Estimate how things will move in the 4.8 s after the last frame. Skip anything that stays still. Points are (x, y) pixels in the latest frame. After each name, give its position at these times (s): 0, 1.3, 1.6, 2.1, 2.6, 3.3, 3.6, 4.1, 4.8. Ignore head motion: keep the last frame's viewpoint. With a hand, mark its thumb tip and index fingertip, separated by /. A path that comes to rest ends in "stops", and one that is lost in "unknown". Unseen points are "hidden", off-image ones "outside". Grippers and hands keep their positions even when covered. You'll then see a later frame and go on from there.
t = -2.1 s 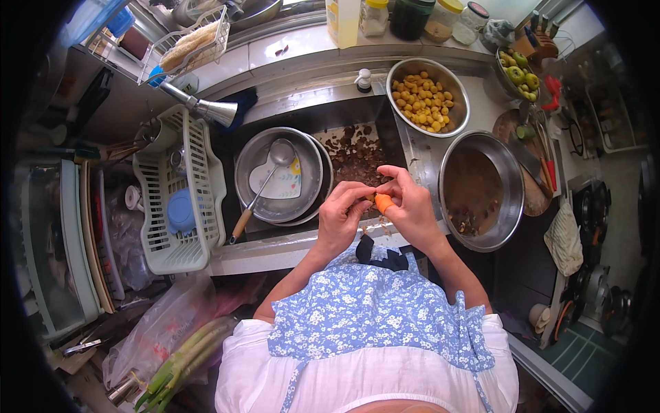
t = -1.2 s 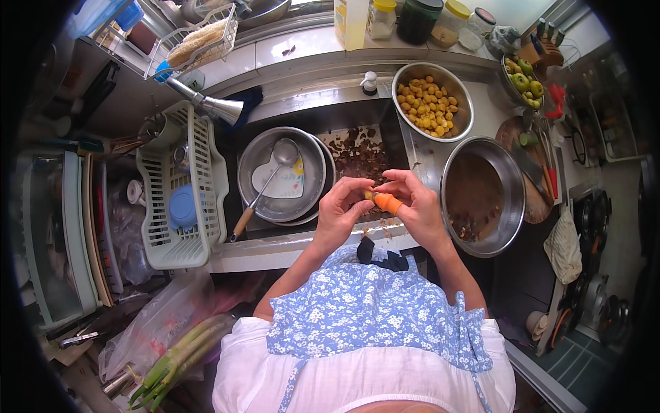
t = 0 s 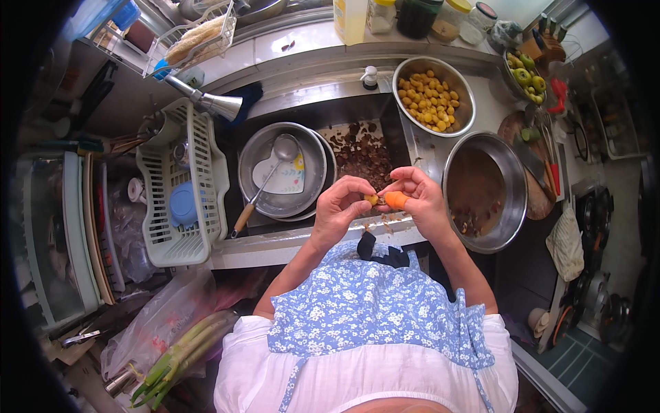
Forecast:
small yellow chestnut: (372, 199) (363, 181) (359, 178) (364, 190) (368, 197) (367, 192) (358, 186) (366, 192) (365, 194)
left hand: (370, 203)/(371, 192) (350, 178)/(356, 169) (349, 176)/(357, 166) (362, 187)/(363, 184) (364, 188)/(364, 189) (369, 196)/(365, 185) (357, 188)/(361, 176) (366, 195)/(372, 184) (362, 192)/(371, 183)
right hand: (390, 194)/(390, 174) (390, 190)/(391, 172) (400, 177)/(402, 160) (376, 193)/(375, 175) (381, 193)/(375, 180) (380, 192)/(381, 175) (394, 183)/(394, 165) (379, 193)/(380, 175) (379, 194)/(380, 174)

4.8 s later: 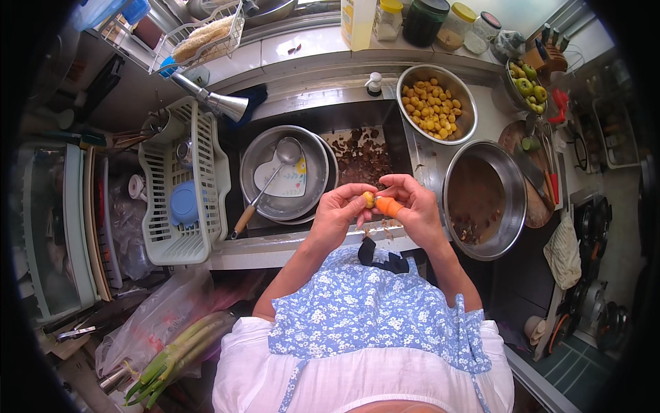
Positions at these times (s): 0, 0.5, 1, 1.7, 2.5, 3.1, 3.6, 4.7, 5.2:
left hand: (365, 196)/(374, 189) (365, 198)/(375, 190) (371, 209)/(376, 190) (372, 217)/(378, 197) (371, 209)/(376, 192) (364, 202)/(370, 184) (373, 210)/(373, 195) (367, 206)/(370, 191) (366, 204)/(368, 190)

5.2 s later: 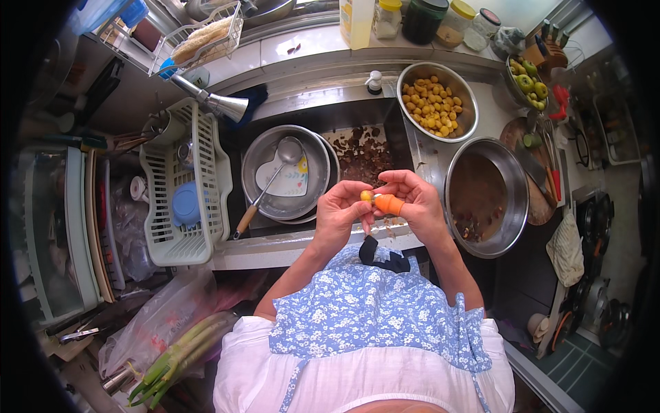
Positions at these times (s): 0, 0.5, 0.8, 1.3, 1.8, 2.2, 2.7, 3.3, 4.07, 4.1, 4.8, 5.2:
left hand: (368, 202)/(370, 189) (364, 201)/(369, 188) (356, 189)/(368, 180) (349, 181)/(369, 190) (360, 188)/(368, 193) (367, 192)/(375, 184) (365, 198)/(373, 188) (361, 194)/(372, 187) (362, 192)/(374, 187) (362, 192)/(374, 186) (357, 185)/(370, 180) (362, 187)/(373, 180)

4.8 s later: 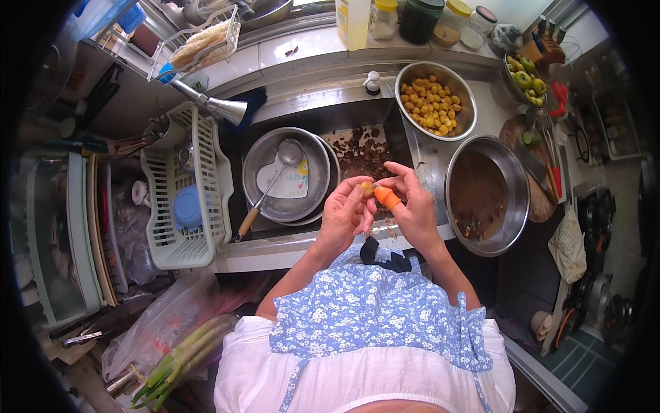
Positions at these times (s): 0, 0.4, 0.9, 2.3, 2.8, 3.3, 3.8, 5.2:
left hand: (357, 186)/(370, 180) (362, 188)/(373, 180) (366, 197)/(375, 188) (359, 187)/(375, 186) (358, 184)/(366, 181) (369, 193)/(371, 185) (351, 184)/(366, 180) (366, 198)/(365, 191)
right hand: (385, 189)/(388, 167) (382, 192)/(388, 167) (383, 197)/(388, 168) (384, 193)/(388, 167) (384, 191)/(388, 166) (384, 194)/(390, 167) (393, 192)/(401, 167) (389, 195)/(391, 174)

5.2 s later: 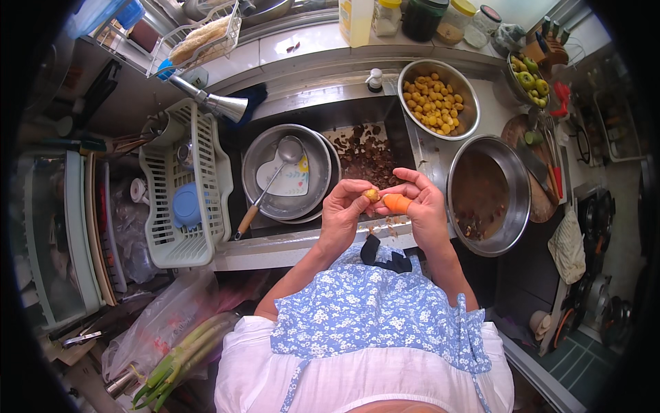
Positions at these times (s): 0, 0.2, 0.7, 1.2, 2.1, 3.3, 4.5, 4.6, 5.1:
left hand: (368, 197)/(367, 190) (369, 199)/(369, 192) (370, 201)/(371, 194) (366, 196)/(369, 190) (367, 196)/(364, 191) (367, 192)/(364, 189) (365, 194)/(375, 191) (364, 192)/(375, 190) (358, 183)/(373, 188)

